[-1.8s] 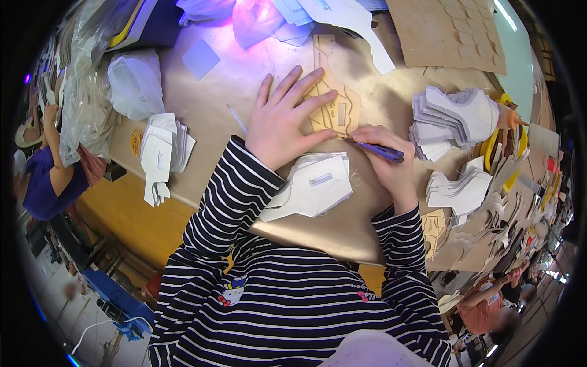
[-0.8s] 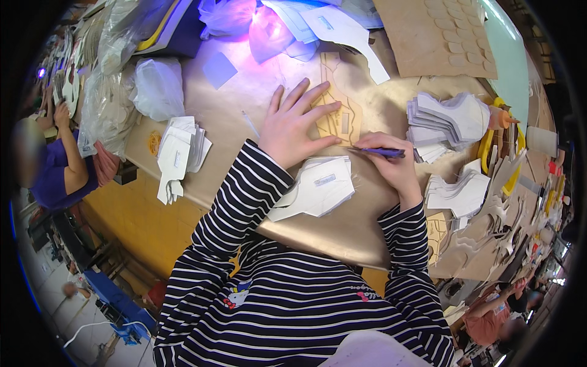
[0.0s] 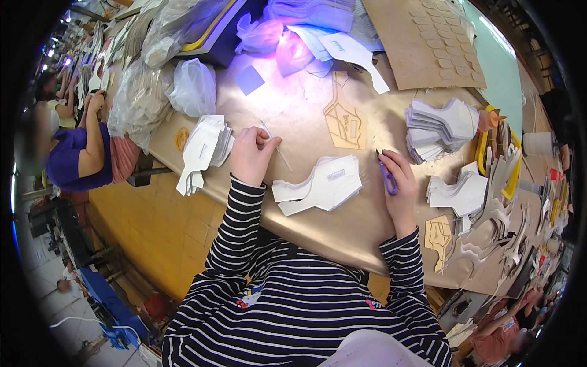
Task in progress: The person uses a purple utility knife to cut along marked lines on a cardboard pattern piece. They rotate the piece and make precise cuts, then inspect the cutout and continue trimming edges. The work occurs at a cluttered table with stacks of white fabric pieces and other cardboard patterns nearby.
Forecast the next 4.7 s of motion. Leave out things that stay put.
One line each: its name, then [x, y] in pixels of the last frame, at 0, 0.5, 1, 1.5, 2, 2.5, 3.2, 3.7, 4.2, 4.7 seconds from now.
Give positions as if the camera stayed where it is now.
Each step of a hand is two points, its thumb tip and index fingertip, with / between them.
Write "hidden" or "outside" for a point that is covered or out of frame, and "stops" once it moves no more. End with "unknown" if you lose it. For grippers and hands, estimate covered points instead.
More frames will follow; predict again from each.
purple snips cutter: [387, 174] [401, 165] [392, 159] [367, 150] [359, 154] [360, 159] [364, 120] [359, 141] [386, 143] [382, 136]
left hand: [279, 140]/[264, 139] [336, 136]/[367, 120] [350, 139]/[343, 99] [338, 123]/[344, 102] [338, 124]/[344, 105] [338, 124]/[344, 105] [339, 123]/[344, 103] [339, 121]/[345, 103] [339, 121]/[344, 102] [345, 124]/[346, 102]
right hand: [384, 169]/[382, 156] [390, 164]/[389, 155] [381, 154]/[382, 145] [361, 147]/[357, 133] [358, 150]/[352, 133] [357, 152]/[353, 138] [355, 125]/[355, 117] [353, 136]/[350, 127] [367, 137]/[370, 127] [365, 134]/[365, 131]

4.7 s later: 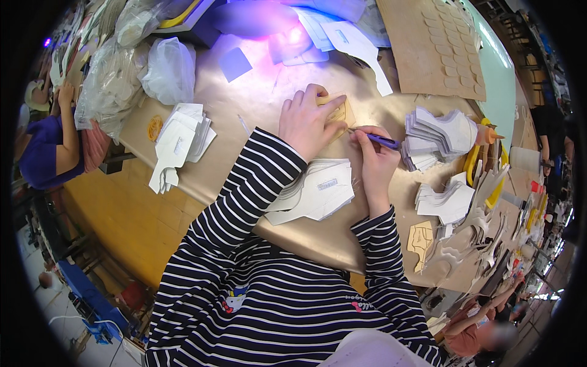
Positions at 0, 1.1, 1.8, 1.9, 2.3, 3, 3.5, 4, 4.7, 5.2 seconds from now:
tan cardboard pattern template: [338, 114] [335, 126] [336, 123] [336, 124] [336, 124] [331, 122] [321, 103] [311, 207] [298, 209] [293, 205]
purple snips cutter: [376, 139] [367, 155] [368, 145] [366, 146] [367, 151] [386, 142] [389, 151] [384, 228] [358, 247] [364, 239]
left hand: [338, 121]/[341, 97] [341, 121]/[337, 104] [341, 118]/[336, 101] [341, 118]/[336, 101] [341, 118]/[335, 102] [335, 134]/[337, 98] [326, 110]/[323, 89] [316, 193]/[310, 171] [318, 202]/[308, 202] [314, 203]/[303, 203]
right hand: [358, 134]/[359, 131] [353, 142]/[357, 140] [352, 135]/[357, 131] [351, 135]/[356, 131] [351, 137]/[356, 136] [366, 132]/[376, 128] [374, 138]/[386, 134] [350, 216]/[366, 202] [329, 224]/[335, 220] [331, 220]/[336, 216]

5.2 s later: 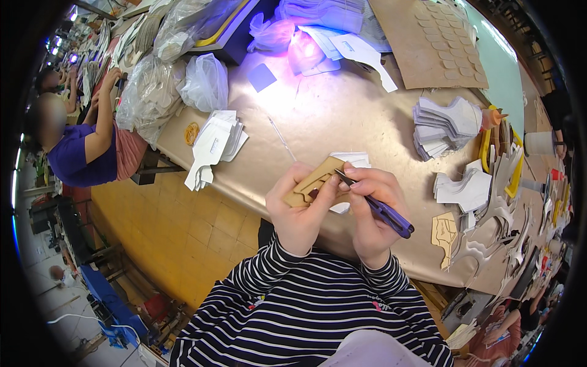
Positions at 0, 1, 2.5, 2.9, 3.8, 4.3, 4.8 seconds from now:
tan cardboard pattern template: [315, 182] [313, 188] [342, 168] [341, 168] [344, 168] [343, 164] [340, 165]
purple snips cutter: [379, 206] [380, 200] [371, 202] [366, 225] [367, 208] [356, 233] [358, 230]
left hand: [333, 180]/[323, 179] [327, 184]/[319, 190] [329, 180]/[331, 171] [324, 180]/[327, 170] [328, 180]/[325, 166] [323, 176]/[317, 161] [316, 176]/[316, 166]
right hand: [348, 190]/[351, 184] [349, 190]/[351, 184] [337, 192]/[345, 182] [331, 199]/[334, 189] [344, 188]/[345, 185] [326, 193]/[331, 190] [322, 204]/[324, 193]

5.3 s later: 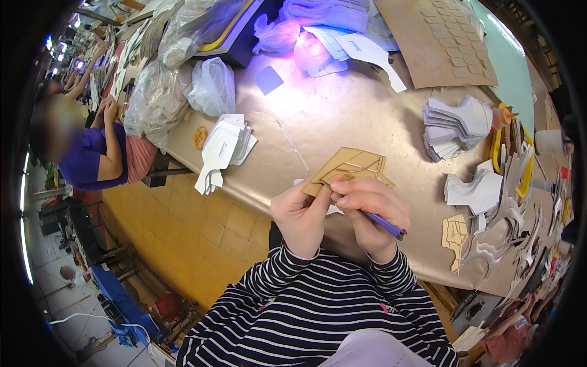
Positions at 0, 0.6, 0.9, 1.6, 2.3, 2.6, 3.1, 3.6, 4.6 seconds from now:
tan cardboard pattern template: [349, 169] [347, 169] [352, 174] [343, 172] [346, 167] [332, 154] [319, 132] [316, 134] [311, 140]
purple snips cutter: [381, 222] [381, 225] [391, 234] [368, 249] [424, 190] [432, 177] [434, 162] [389, 188] [405, 166]
white fabric piece with label: [334, 209] [334, 209] [334, 209] [334, 209] [334, 209] [334, 209] [334, 209] [334, 209] [349, 188]
left hand: [326, 183]/[329, 175] [327, 185]/[328, 168] [334, 190]/[326, 172] [328, 186]/[321, 174] [319, 170]/[313, 157] [303, 164]/[300, 150] [293, 155]/[297, 132] [303, 165]/[300, 140] [300, 152]/[293, 134]
right hand: [336, 203]/[341, 197] [335, 205]/[340, 199] [346, 203]/[354, 201] [334, 209]/[336, 205] [423, 199]/[428, 168] [453, 175]/[438, 154] [449, 173]/[433, 151] [376, 197]/[381, 176] [371, 197]/[381, 172]

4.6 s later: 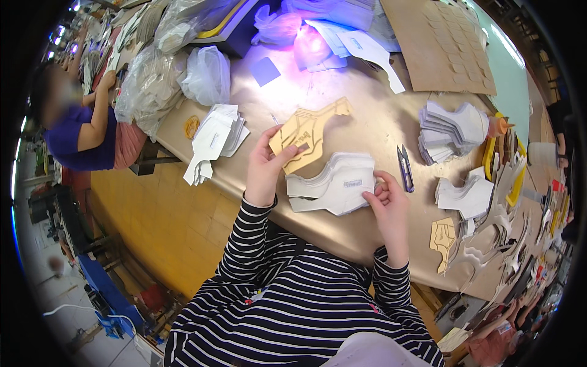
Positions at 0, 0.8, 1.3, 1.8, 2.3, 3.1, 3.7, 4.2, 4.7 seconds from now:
tan cardboard pattern template: [305, 135] [234, 133] [344, 163] [351, 147] [321, 124] [328, 119] [306, 120] [292, 126] [369, 118]
thin white marking pen: [274, 118] [274, 118] [274, 118] [282, 130] [278, 130] [376, 103] [354, 133] [378, 115] [437, 144]
white fabric piece with label: [342, 186] [329, 176] [308, 108] [308, 108] [308, 108] [308, 108] [320, 127] [324, 132] [328, 130]
left hand: [293, 147]/[287, 128] [227, 152]/[220, 138] [313, 172]/[317, 152] [292, 153]/[285, 157] [294, 154]/[289, 159] [334, 152]/[314, 104] [326, 142]/[290, 99] [300, 161]/[285, 113] [332, 144]/[322, 99]
right hand: [362, 195]/[373, 171] [386, 159]/[386, 153] [366, 163]/[353, 143] [379, 149]/[371, 122] [346, 170]/[334, 149] [367, 120]/[367, 99] [346, 139]/[344, 137] [357, 117]/[354, 98] [423, 137]/[419, 127]

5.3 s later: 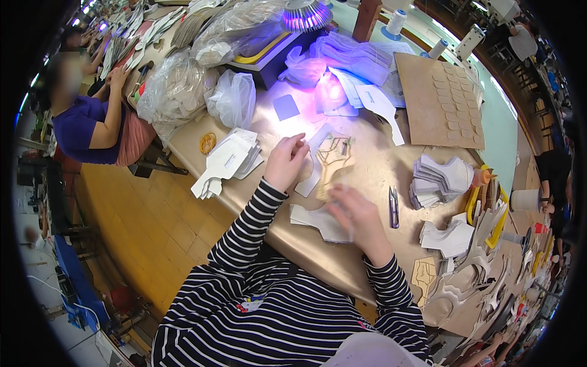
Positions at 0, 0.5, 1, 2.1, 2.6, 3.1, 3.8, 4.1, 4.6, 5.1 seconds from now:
tan cardboard pattern template: [334, 160] [327, 156] [321, 153] [323, 160] [319, 160] [318, 162] [319, 161] [315, 164] stops
thin white marking pen: [406, 186] [389, 184] [371, 167] [356, 153] [353, 148] [353, 147] [370, 137] [339, 132] [328, 138] [336, 133]
white fabric piece with label: [313, 158] [334, 158] [334, 158] [334, 158] [334, 158] [334, 158] [334, 158] hidden hidden hidden
left hand: [309, 150]/[303, 136] [300, 173]/[302, 156] [302, 176]/[304, 161] [298, 180]/[307, 167] [329, 194]/[330, 166] [332, 199]/[331, 167] [329, 188]/[333, 163] [332, 188]/[333, 165] [336, 187]/[334, 171] [335, 183]/[335, 166]
right hand: [337, 204]/[336, 194] [373, 178]/[373, 167] [355, 157]/[355, 143] [343, 174]/[343, 146] [344, 173]/[345, 149] [345, 173]/[346, 149] [364, 149]/[361, 143] [333, 149]/[330, 144] [325, 156]/[321, 148] [334, 149]/[330, 141]

